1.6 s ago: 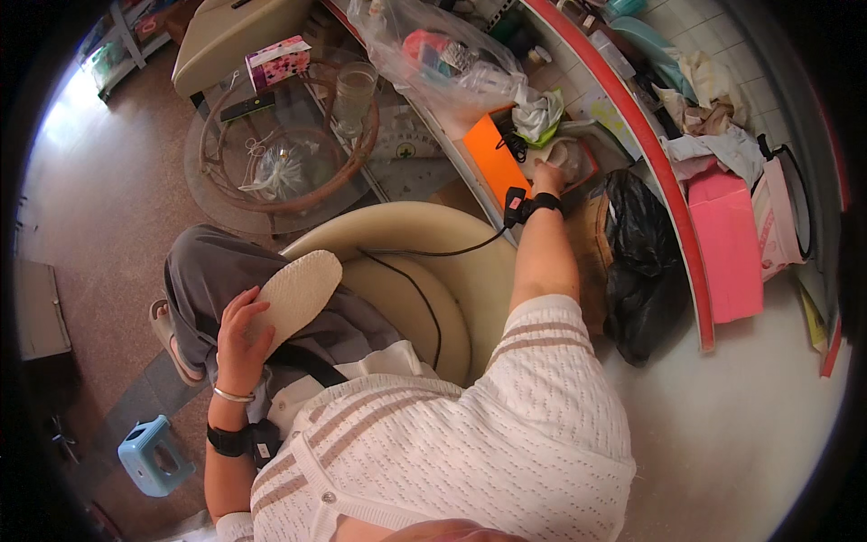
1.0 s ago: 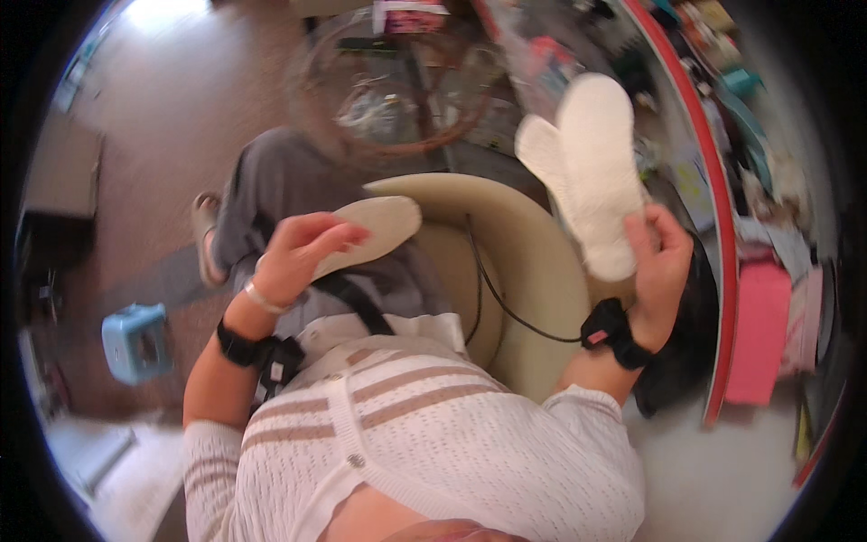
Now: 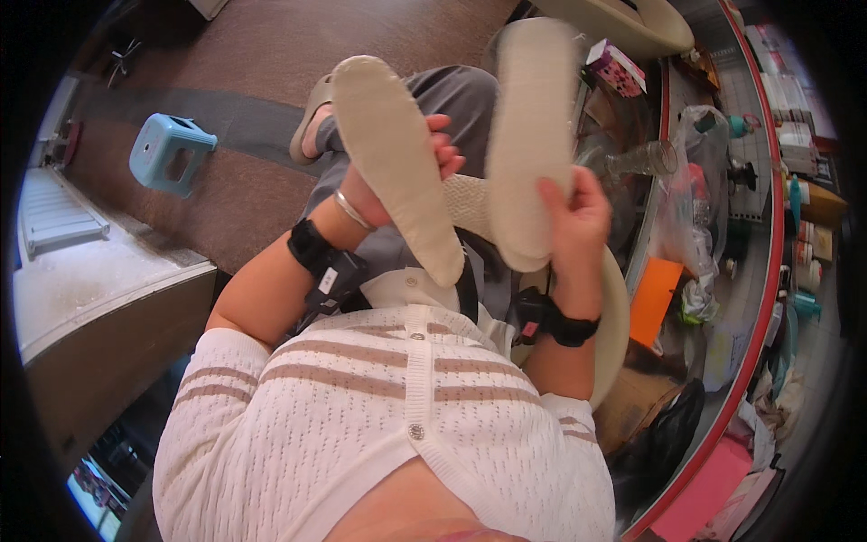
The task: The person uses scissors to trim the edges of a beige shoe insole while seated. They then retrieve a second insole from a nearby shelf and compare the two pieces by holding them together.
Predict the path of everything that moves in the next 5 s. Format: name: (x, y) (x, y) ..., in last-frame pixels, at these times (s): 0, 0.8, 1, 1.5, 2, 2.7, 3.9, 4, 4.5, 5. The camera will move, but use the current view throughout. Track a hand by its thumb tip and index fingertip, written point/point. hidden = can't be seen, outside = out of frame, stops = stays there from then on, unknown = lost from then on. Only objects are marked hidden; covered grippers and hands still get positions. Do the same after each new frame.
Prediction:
beige shoe insole: (467, 203) (467, 203) (467, 203) (467, 203) (477, 211) (440, 144) (440, 144) (441, 144) (438, 135) (440, 137)
beige shoe insole: (531, 142) (567, 199) (512, 226) (509, 152) (566, 183) (499, 165) (556, 190) (558, 180) (559, 183) (548, 193)
beige shoe insole: (397, 165) (468, 141) stops
beige shoe insole: hidden hidden hidden (562, 147) (619, 191) (513, 135) (496, 142) stops
left hand: (396, 124)/(440, 120) (520, 93)/(538, 65) (487, 203)/(518, 176) (485, 160)/(498, 143) (459, 208)/(461, 190) (431, 152)/(439, 137) (426, 152)/(434, 139) (426, 151)/(433, 139) (424, 144)/(429, 129) (423, 143)/(429, 131)
right hand: (545, 181)/(550, 172) (599, 255)/(601, 223) (554, 221)/(548, 184) (528, 162)/(530, 146) (592, 190)/(595, 171) (518, 151)/(545, 129) (570, 174)/(559, 168) (572, 173)/(558, 167) (576, 156)/(570, 158) (569, 164)/(564, 165)

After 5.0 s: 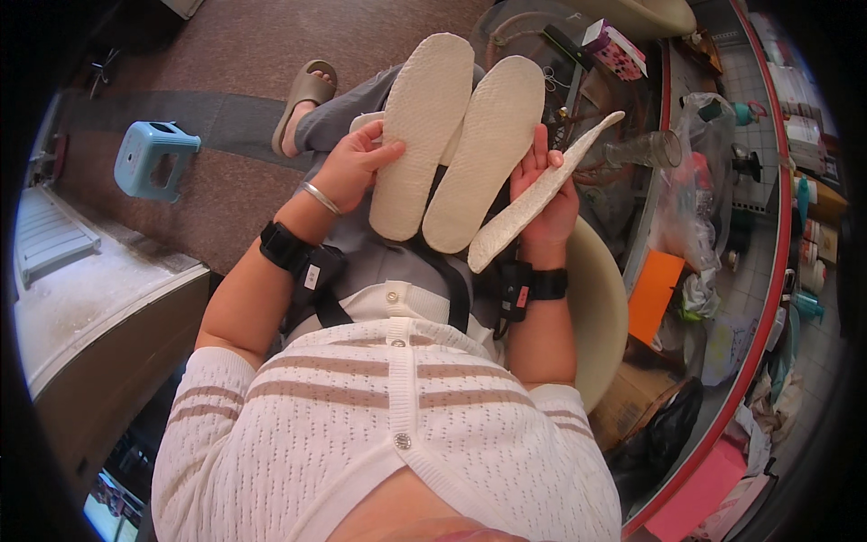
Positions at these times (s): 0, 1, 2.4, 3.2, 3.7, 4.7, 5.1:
beige shoe insole: (420, 135) (419, 136) (422, 138) (420, 140) (403, 130) (460, 208) (475, 217)
beige shoe insole: (542, 192) (545, 199) (502, 163) (505, 167) (484, 148) (467, 188) (462, 195)
left hand: (403, 144)/(409, 127) (400, 143)/(413, 129) (393, 142)/(392, 127) (392, 151)/(390, 143) (393, 149)/(398, 126) (443, 196)/(454, 100) (425, 176)/(439, 117)
right hand: (565, 159)/(559, 162) (569, 165)/(564, 168) (549, 155)/(542, 151) (551, 158)/(547, 155) (518, 127)/(518, 134) (538, 145)/(559, 95) (522, 141)/(528, 127)

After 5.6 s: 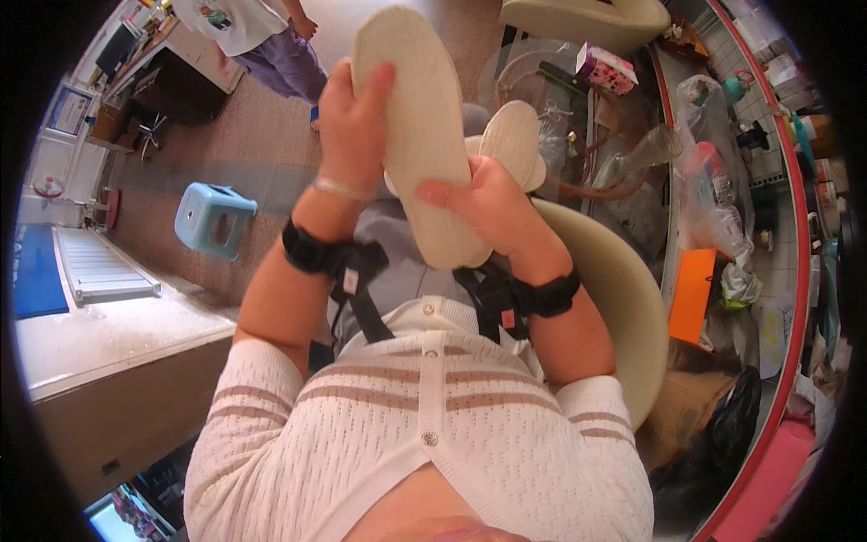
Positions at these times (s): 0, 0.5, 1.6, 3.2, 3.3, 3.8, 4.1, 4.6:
beige shoe insole: (413, 138) (405, 139) (395, 116) (459, 183) (462, 176) (442, 172) stops
beige shoe insole: (420, 138) (409, 143) (394, 124) (467, 182) (471, 176) (496, 163) (544, 176) (530, 179)
left hand: (394, 70)/(392, 69) (361, 74)/(364, 76) (319, 85)/(322, 82) (443, 178)/(454, 160) (434, 169)/(455, 157) (444, 187)/(445, 160) (437, 182)/(438, 155) (434, 167)/(440, 156)
right hand: (426, 179)/(421, 164) (431, 183)/(419, 171) (478, 171)/(481, 157) (486, 203)/(483, 192) (490, 184)/(490, 171) (511, 177)/(517, 169) (580, 169)/(572, 168) (546, 182)/(552, 173)

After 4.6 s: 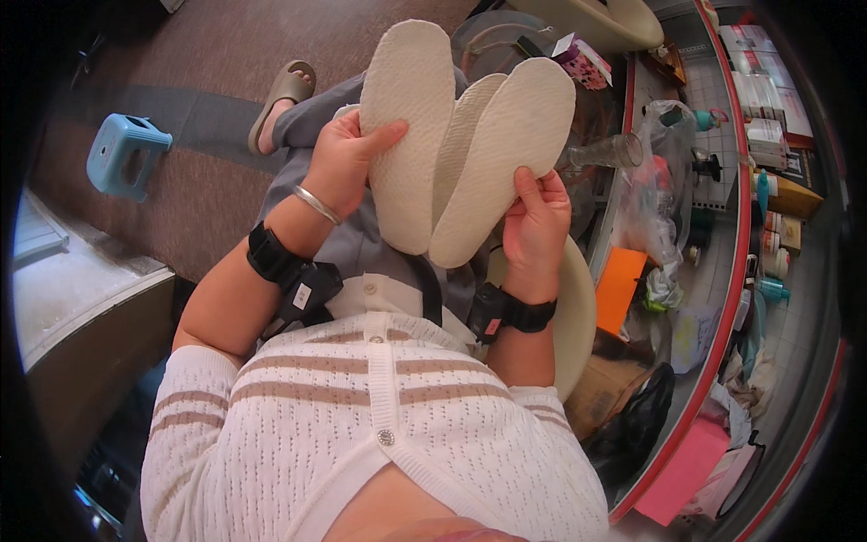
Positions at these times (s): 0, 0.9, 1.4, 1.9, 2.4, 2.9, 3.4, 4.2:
beige shoe insole: (406, 135) (401, 140) (403, 163) (419, 159) (316, 89) (414, 130) (433, 100) (448, 125)
beige shoe insole: (504, 160) (483, 132) (496, 163) (532, 175) (431, 152) (499, 135) (485, 145) (467, 156)
left hand: (403, 125)/(407, 112) (391, 111)/(402, 106) (402, 132)/(406, 124) (428, 137)/(435, 111) (302, 72)/(316, 70) (403, 118)/(411, 120) (445, 126)/(452, 109) (444, 111)/(468, 113)
right hand: (522, 167)/(528, 159) (496, 132)/(507, 128) (524, 143)/(522, 142) (568, 160)/(568, 157) (463, 139)/(491, 121) (517, 140)/(506, 131) (501, 158)/(505, 127) (522, 141)/(522, 136)

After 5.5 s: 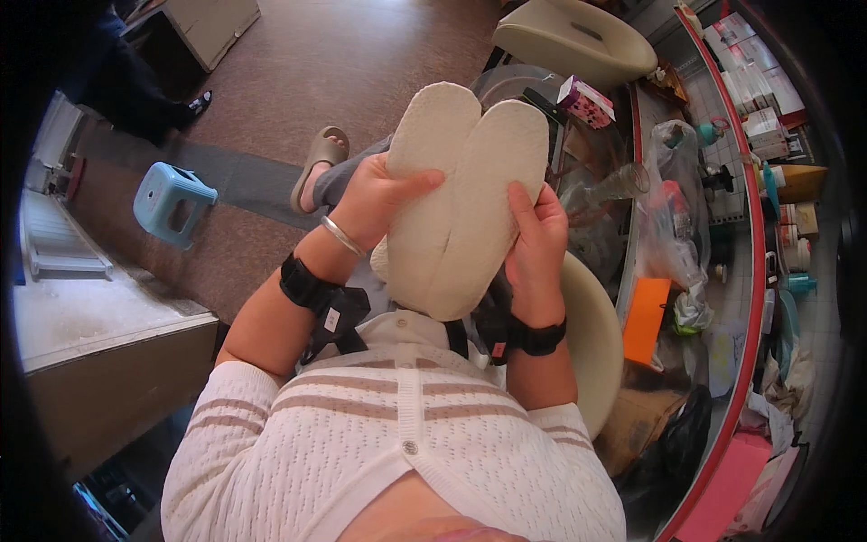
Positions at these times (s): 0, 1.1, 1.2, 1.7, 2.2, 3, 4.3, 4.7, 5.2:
beige shoe insole: (424, 190) (430, 195) (431, 197) (437, 185) (443, 205) (385, 155) (60, 174) (59, 175) (66, 162)
beige shoe insole: (488, 206) (488, 216) (484, 215) (479, 211) (453, 215) (387, 163) (63, 172) (62, 173) (69, 162)
left hand: (438, 173)/(447, 165) (441, 214)/(450, 192) (441, 215)/(450, 197) (437, 254)/(450, 241) (414, 257)/(428, 233) (326, 178)/(328, 161) (57, 192)/(58, 190) (56, 201)/(59, 197) (63, 189)/(68, 188)
right hand: (516, 184)/(512, 172) (497, 203)/(504, 186) (488, 208)/(495, 188) (478, 214)/(483, 191) (501, 167)/(504, 146) (482, 147)/(480, 125) (425, 154)/(421, 141) (417, 159)/(410, 152) (449, 155)/(448, 149)

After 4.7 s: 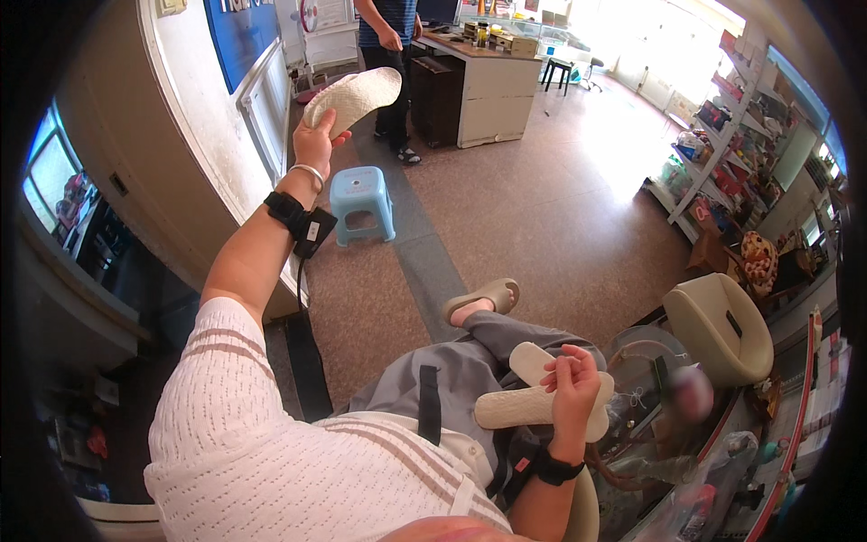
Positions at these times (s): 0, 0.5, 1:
beige shoe insole: (349, 98) (358, 96) (367, 95)
right hand: (563, 357)/(562, 350) (582, 370)/(584, 366) (619, 419)/(617, 421)

